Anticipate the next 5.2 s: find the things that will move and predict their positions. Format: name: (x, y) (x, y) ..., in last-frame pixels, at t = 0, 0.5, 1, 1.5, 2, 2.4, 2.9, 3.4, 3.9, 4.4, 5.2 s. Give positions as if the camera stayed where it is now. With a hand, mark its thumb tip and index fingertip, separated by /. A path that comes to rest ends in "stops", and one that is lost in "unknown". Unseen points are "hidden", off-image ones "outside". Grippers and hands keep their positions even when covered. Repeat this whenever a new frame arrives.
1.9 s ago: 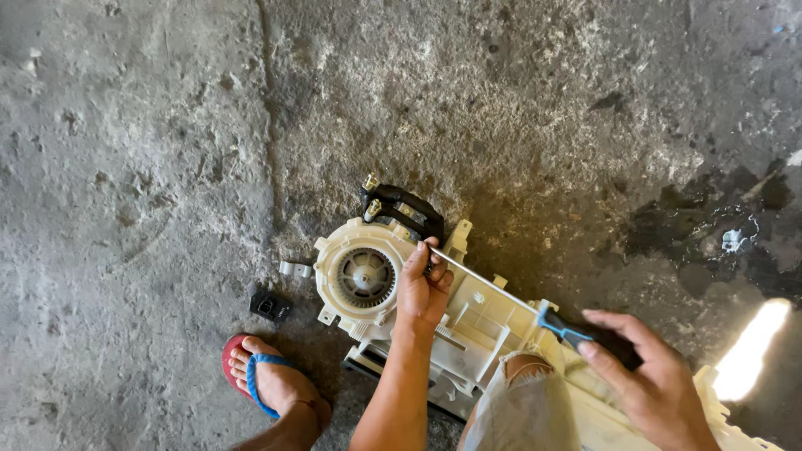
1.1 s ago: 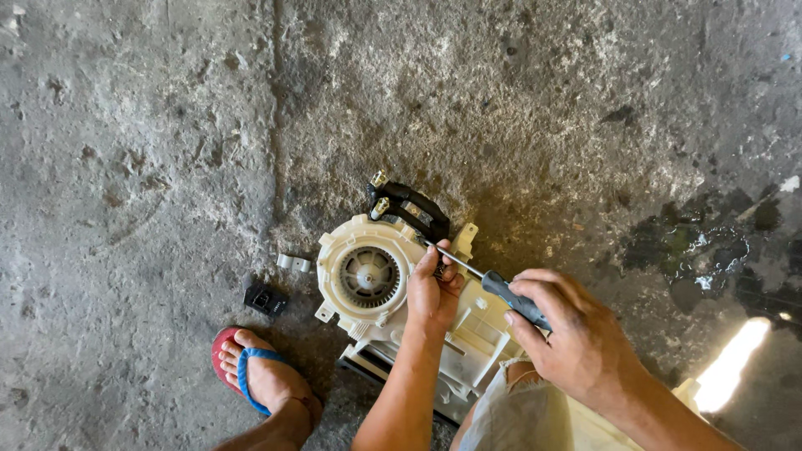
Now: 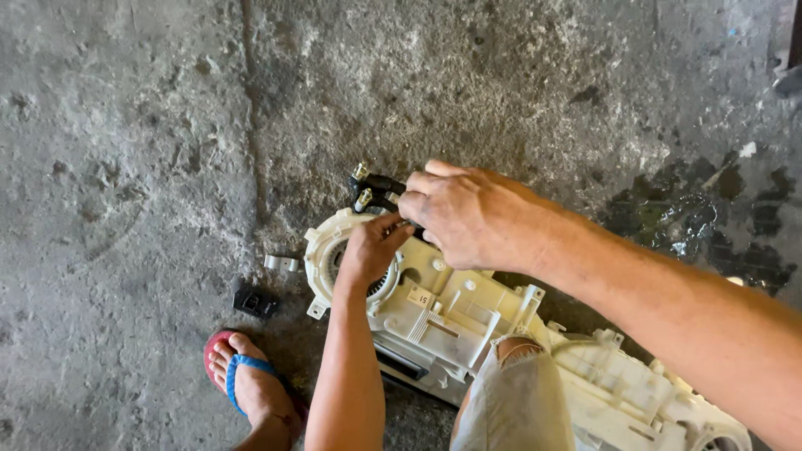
screwdriver with black and blue handle: (395, 200) hidden hidden hidden (405, 263) (395, 248) (411, 254) (394, 252) (408, 255) (389, 254) (389, 250)
handful of small metal screws: hidden hidden (385, 233) (356, 240) (384, 268) (360, 269) (382, 270) (358, 276) stops
left hand: (410, 229)/(407, 216) (406, 227)/(403, 224) (402, 230)/(399, 234) (341, 223)/(352, 210) (369, 247)/(376, 241) (341, 251)/(350, 243) (366, 249)/(365, 233) (336, 259)/(349, 239) stops
right hand: (447, 235)/(431, 218) (453, 239)/(426, 214) (458, 246)/(413, 212) (452, 239)/(418, 201) (419, 257)/(410, 198) (412, 241)/(412, 205) (410, 237)/(432, 211) (399, 244)/(407, 193) (419, 250)/(431, 218) (399, 247)/(411, 208) (397, 244)/(412, 210)

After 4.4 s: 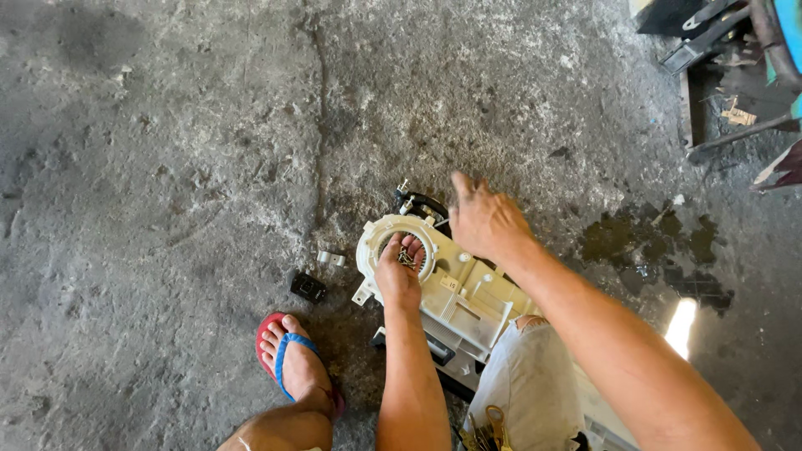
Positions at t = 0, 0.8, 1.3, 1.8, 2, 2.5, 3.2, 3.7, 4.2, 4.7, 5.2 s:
screwdriver with black and blue handle: (449, 219) (449, 215) (449, 218) (460, 218) (449, 220) (450, 216) (461, 217) (444, 217) (501, 260) (501, 305) (502, 294)
handful of small metal screws: (405, 257) (406, 255) (405, 254) (411, 258) (411, 257) (406, 256) (404, 255) (390, 268) (390, 263) (396, 254) (402, 245)
left hand: (392, 242)/(399, 230) (394, 240)/(400, 228) (392, 240)/(401, 234) (401, 237)/(405, 231) (396, 235)/(404, 236) (394, 239)/(401, 232) (392, 241)/(397, 228) (383, 245)/(380, 243) (381, 239)/(384, 240) (404, 231)/(404, 239) (395, 223)/(400, 221)
right hand: (460, 209)/(464, 190) (459, 207)/(465, 191) (455, 204)/(465, 181) (465, 208)/(465, 185) (461, 212)/(464, 188) (458, 212)/(464, 195) (461, 207)/(483, 196) (444, 201)/(462, 209) (521, 275)/(523, 265) (528, 324)/(530, 311) (531, 310)/(533, 299)

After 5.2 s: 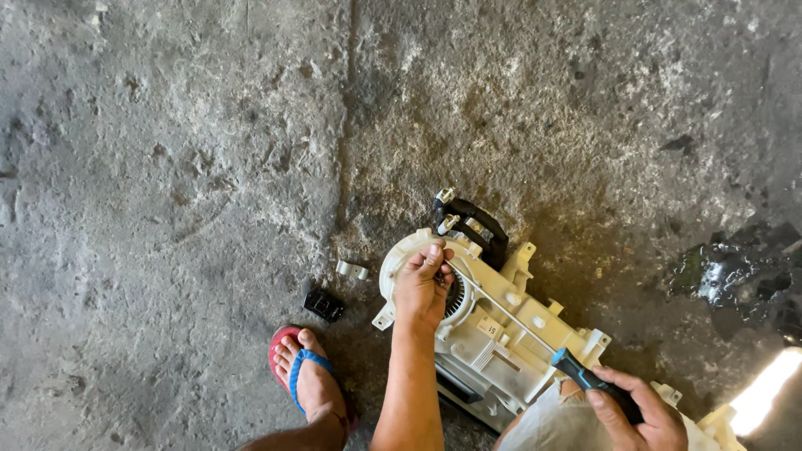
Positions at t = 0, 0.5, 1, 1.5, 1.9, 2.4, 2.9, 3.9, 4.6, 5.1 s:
screwdriver with black and blue handle: (560, 358) (577, 366) (548, 339) (520, 276) (483, 249) (470, 239) (452, 240) (439, 263) (445, 253) (434, 265)
handful of small metal screws: (440, 278) (452, 287) (446, 264) (445, 256) (450, 255) (453, 256) (432, 270) (385, 302) (395, 312) (418, 301)
left hand: (434, 248)/(440, 244) (449, 260)/(452, 249) (433, 236)/(444, 231) (432, 231)/(444, 226) (437, 231)/(448, 229) (441, 230)/(453, 233) (447, 237)/(458, 239) (361, 288)/(379, 277) (371, 297)/(387, 284) (399, 286)/(412, 277)
right hand: (597, 395)/(601, 375) (626, 392)/(609, 384) (569, 381)/(584, 352) (554, 330)/(546, 283) (509, 283)/(506, 239) (486, 263)/(495, 228) (505, 264)/(460, 239) (449, 250)/(464, 218) (450, 238)/(474, 214) (438, 265)/(438, 213)

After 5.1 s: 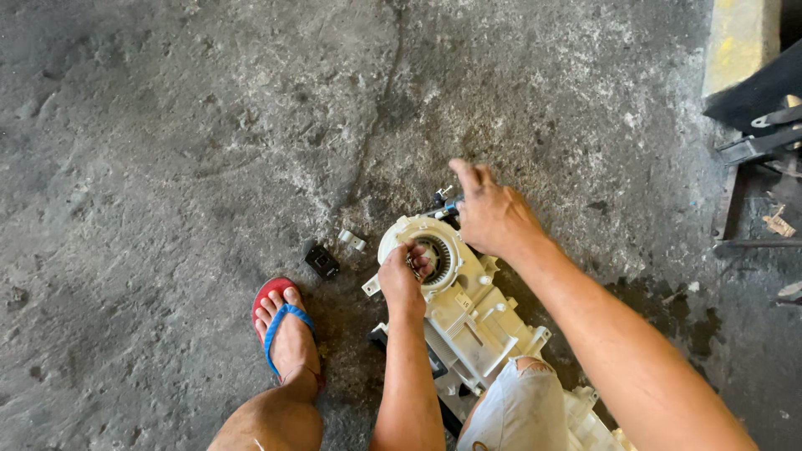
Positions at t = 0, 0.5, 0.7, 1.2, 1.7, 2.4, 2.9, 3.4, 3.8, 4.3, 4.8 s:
right hand: (459, 201)/(462, 172) (458, 186)/(471, 167) (459, 190)/(461, 155) (467, 189)/(483, 169) (465, 179)/(471, 153) (455, 191)/(456, 165) (451, 176)/(465, 171) (482, 208)/(460, 187) (448, 208)/(455, 190) (460, 216)/(458, 212) (452, 204)/(449, 190)

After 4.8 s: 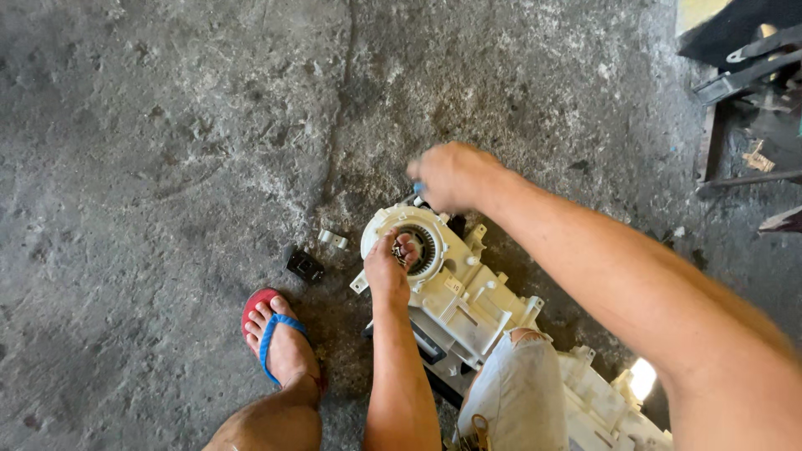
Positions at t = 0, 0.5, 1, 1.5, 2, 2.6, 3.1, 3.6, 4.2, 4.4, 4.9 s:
screwdriver with black and blue handle: (419, 190) (444, 212) (470, 234) (582, 405) (618, 437) (580, 449) outside outside outside outside outside
handful of small metal screws: (400, 253) (402, 257) (405, 261) (457, 287) (476, 299) (442, 332) (484, 354) (463, 448) (450, 422) (446, 415) (442, 402)
left hand: (388, 234)/(398, 229) (395, 235)/(404, 231) (400, 236)/(405, 232) (466, 263)/(471, 256) (491, 272)/(490, 270) (454, 312)/(461, 304) (504, 341)/(510, 339) (489, 425)/(484, 434) (470, 405)/(472, 415) (458, 389)/(463, 397) (450, 382)/(458, 385)
right hand: (424, 192)/(420, 177) (430, 209)/(429, 205) (473, 238)/(484, 232) (603, 434)/(602, 422) outside/(637, 450) outside outside outside outside outside outside

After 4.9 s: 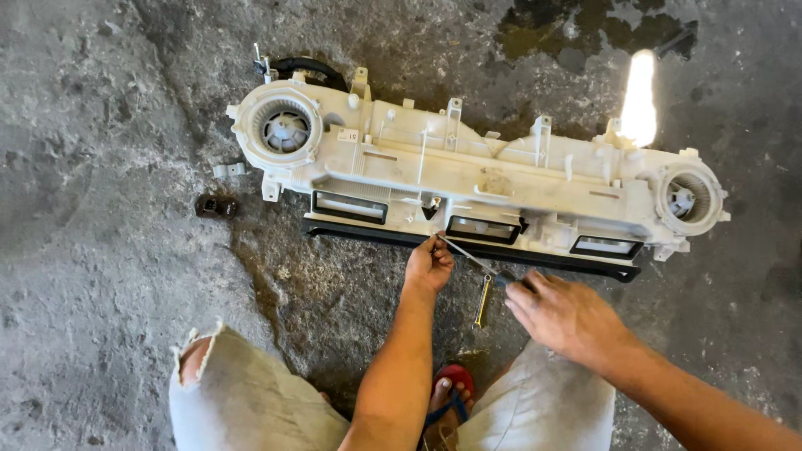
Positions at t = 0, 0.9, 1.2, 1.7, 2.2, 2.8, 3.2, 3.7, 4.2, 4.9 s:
screwdriver with black and blue handle: (501, 279) (451, 232) (460, 231) (451, 234) (446, 245) (451, 232) (447, 233) (452, 230) (446, 223) (452, 229)
left hand: (434, 235)/(442, 233) (421, 245)/(429, 247) (423, 242)/(426, 243) (425, 239)/(428, 241) (425, 239)/(426, 241) (423, 238)/(426, 241) (423, 237)/(425, 239) (425, 251)/(432, 253) (373, 184)/(378, 191) (386, 199)/(392, 206)
right hand: (512, 309)/(513, 284) (478, 256)/(478, 246) (477, 241)/(460, 203) (462, 227)/(478, 202) (463, 224)/(421, 175) (468, 235)/(455, 195) (460, 226)/(472, 191) (463, 224)/(482, 196) (466, 229)/(450, 180) (456, 224)/(458, 189)

